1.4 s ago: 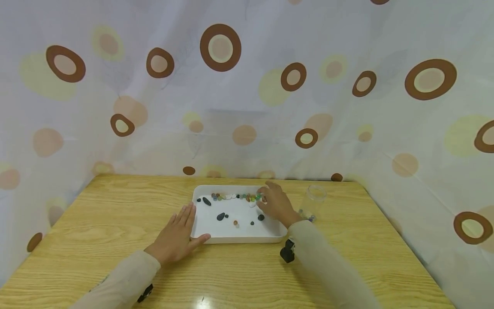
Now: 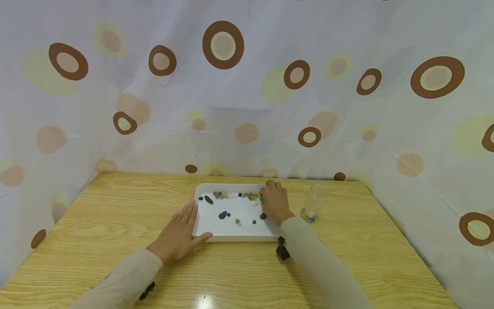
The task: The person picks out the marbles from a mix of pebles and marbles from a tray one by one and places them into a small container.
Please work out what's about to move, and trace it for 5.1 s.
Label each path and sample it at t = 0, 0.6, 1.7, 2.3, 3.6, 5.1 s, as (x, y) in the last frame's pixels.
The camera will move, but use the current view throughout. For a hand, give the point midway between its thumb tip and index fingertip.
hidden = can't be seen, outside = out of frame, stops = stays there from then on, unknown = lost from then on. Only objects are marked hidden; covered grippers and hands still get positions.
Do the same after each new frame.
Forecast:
pale green glass marble: (262, 197) (262, 197) (293, 184) (321, 187) hidden hidden
right hand: (266, 196) (267, 198) (296, 185) (323, 187) (323, 188) (267, 192)

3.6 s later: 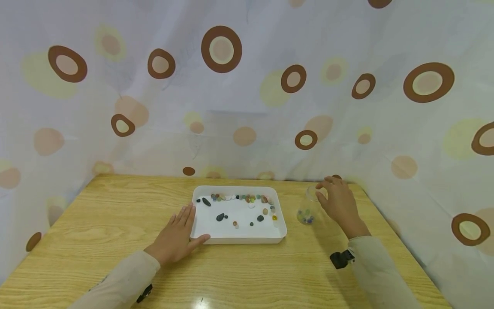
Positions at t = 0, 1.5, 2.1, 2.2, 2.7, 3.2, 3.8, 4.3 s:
right hand: (319, 190) (265, 193) (263, 197) (264, 197) (263, 197) (263, 195) (264, 198) (271, 195)

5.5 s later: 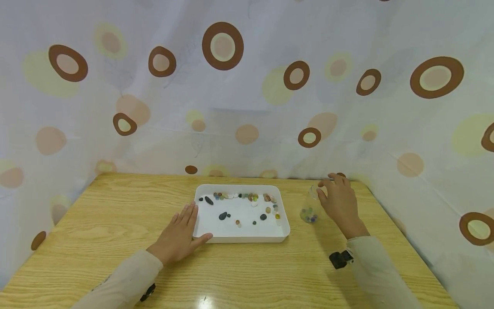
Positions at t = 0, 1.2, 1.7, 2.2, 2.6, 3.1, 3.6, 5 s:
yellow-green glass marble: (255, 197) (255, 197) (255, 197) (255, 197) (255, 197) (255, 197) (257, 198) (268, 192)
right hand: (321, 187) (321, 187) (304, 182) (271, 188) (264, 195) (262, 198) (262, 199) (273, 192)

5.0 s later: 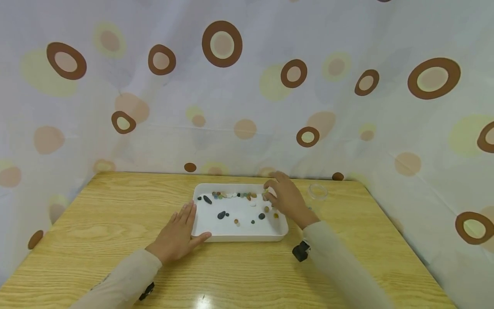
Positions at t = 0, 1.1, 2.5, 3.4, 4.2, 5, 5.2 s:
yellow-green glass marble: (266, 191) (322, 188) hidden hidden hidden hidden hidden
right hand: (271, 191) (324, 189) (319, 187) (264, 181) (256, 194) (257, 197) (259, 198)

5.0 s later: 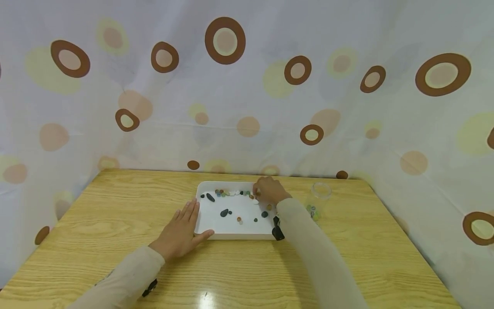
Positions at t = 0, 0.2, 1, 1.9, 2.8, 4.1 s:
dark green glass marble: hidden hidden hidden (252, 194) (258, 194) (323, 185)
right hand: (260, 195) (262, 196) (269, 197) (259, 194) (265, 195) (326, 186)

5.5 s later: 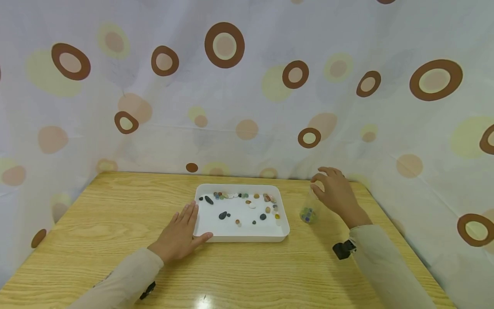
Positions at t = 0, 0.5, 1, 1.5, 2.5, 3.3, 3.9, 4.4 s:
gray-green glass marble: (247, 196) (247, 196) (247, 196) (247, 196) (246, 197) (251, 194) (282, 182) (320, 183)
right hand: (314, 184) (276, 174) (256, 180) (250, 193) (251, 201) (256, 194) (286, 184) (321, 184)

